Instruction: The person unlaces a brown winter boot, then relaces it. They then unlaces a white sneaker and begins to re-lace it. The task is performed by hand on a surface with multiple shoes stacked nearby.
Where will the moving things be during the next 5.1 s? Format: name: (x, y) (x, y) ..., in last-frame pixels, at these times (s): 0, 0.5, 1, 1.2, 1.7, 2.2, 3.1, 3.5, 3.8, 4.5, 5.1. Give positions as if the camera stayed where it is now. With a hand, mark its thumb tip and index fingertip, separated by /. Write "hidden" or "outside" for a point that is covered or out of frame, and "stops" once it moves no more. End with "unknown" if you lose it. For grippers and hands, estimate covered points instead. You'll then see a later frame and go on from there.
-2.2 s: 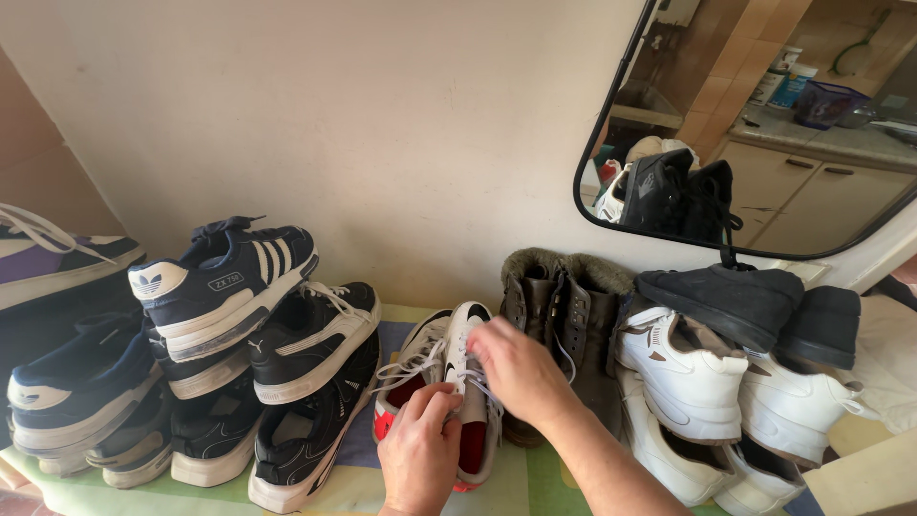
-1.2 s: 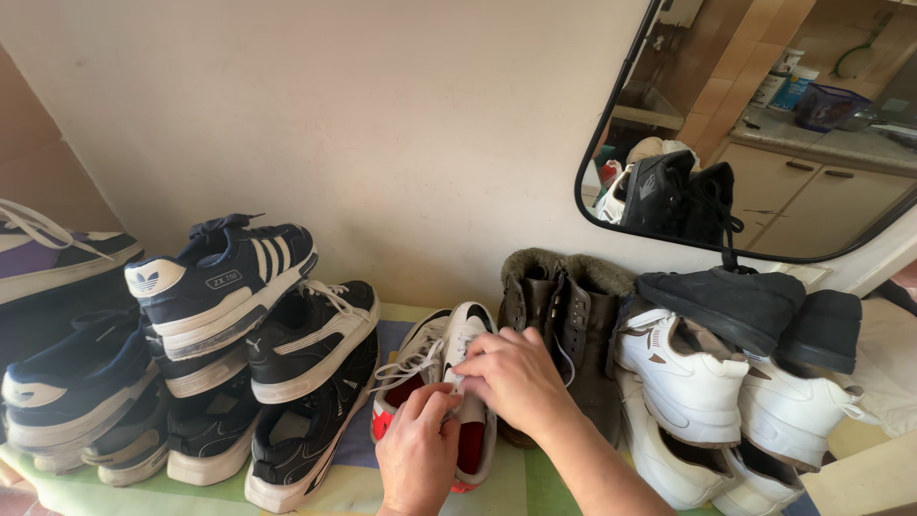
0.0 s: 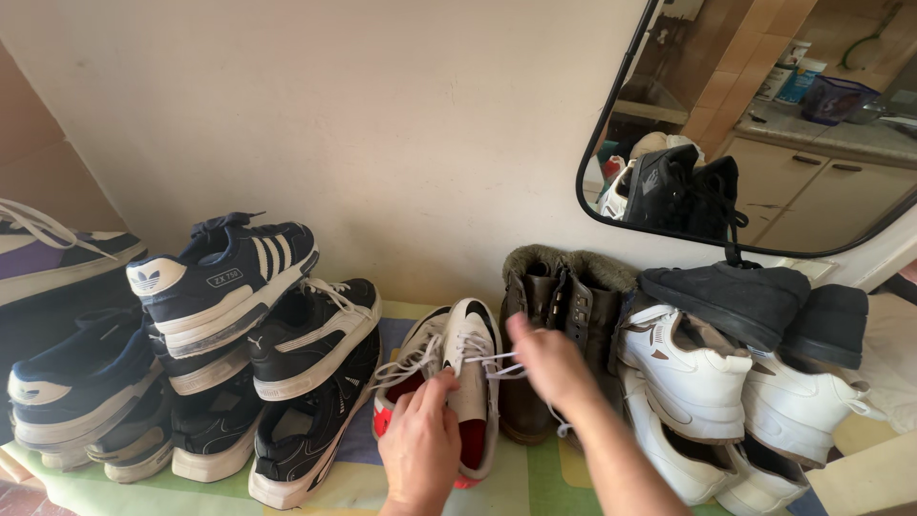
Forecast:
white shoelace: (499, 365) (515, 364) (520, 347) (530, 362) (472, 356) (483, 357) (462, 357) (502, 347) (468, 349) (504, 368) (489, 360)
right hand: (516, 319)/(525, 368) (527, 324)/(533, 360) (582, 316)/(582, 333) (587, 305)/(582, 325) (472, 359)/(458, 345) (485, 340)/(488, 329) (465, 362)/(466, 355) (528, 287)/(515, 294) (468, 360)/(476, 353) (559, 327)/(563, 313) (492, 327)/(498, 359)

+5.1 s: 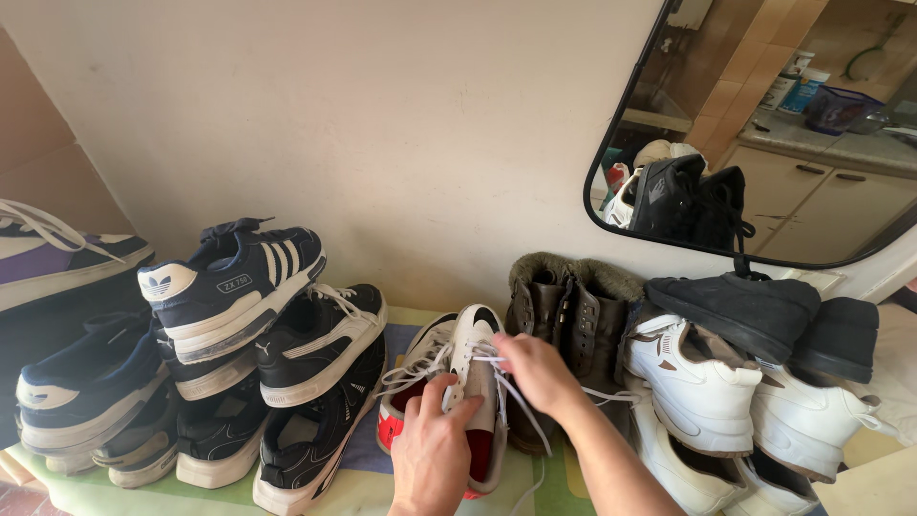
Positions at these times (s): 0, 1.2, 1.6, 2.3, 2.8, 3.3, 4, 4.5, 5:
white shoelace: (497, 367) (506, 363) (497, 362) (492, 363) (489, 365) (486, 357) (499, 349) (471, 357) (511, 337)
right hand: (500, 334)/(506, 366) (527, 367)/(530, 342) (506, 373)/(505, 366) (496, 369)/(502, 359) (487, 351)/(486, 345) (490, 332)/(487, 329) (540, 307)/(540, 333) (467, 355)/(465, 342) (573, 276)/(569, 271)

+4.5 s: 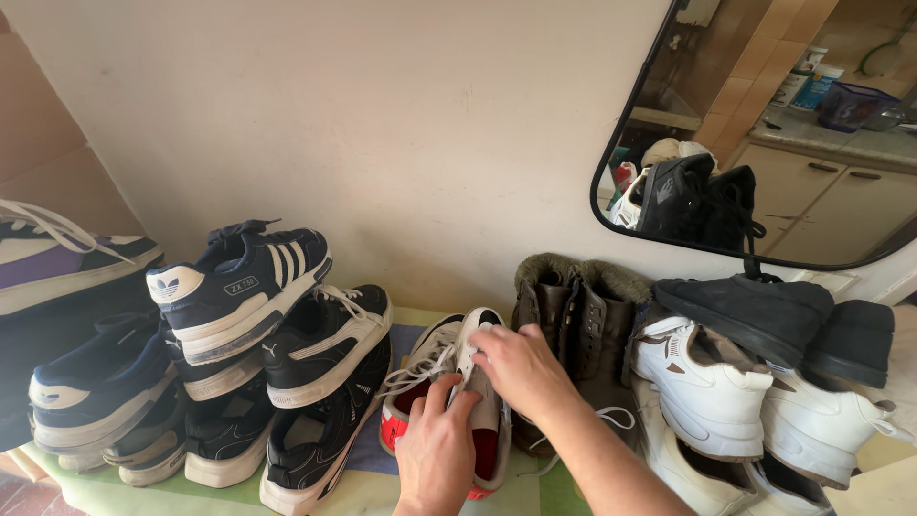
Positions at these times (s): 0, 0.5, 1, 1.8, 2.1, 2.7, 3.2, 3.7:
white shoelace: (477, 358) (517, 339) (477, 352) (507, 366) (503, 370) (494, 378) (507, 377) (507, 376)
right hand: (473, 356)/(471, 343) (581, 278)/(576, 272) (493, 364)/(470, 341) (512, 310)/(504, 313) (509, 304)/(504, 305) (472, 351)/(478, 346) (526, 357)/(528, 361) (495, 362)/(504, 354)

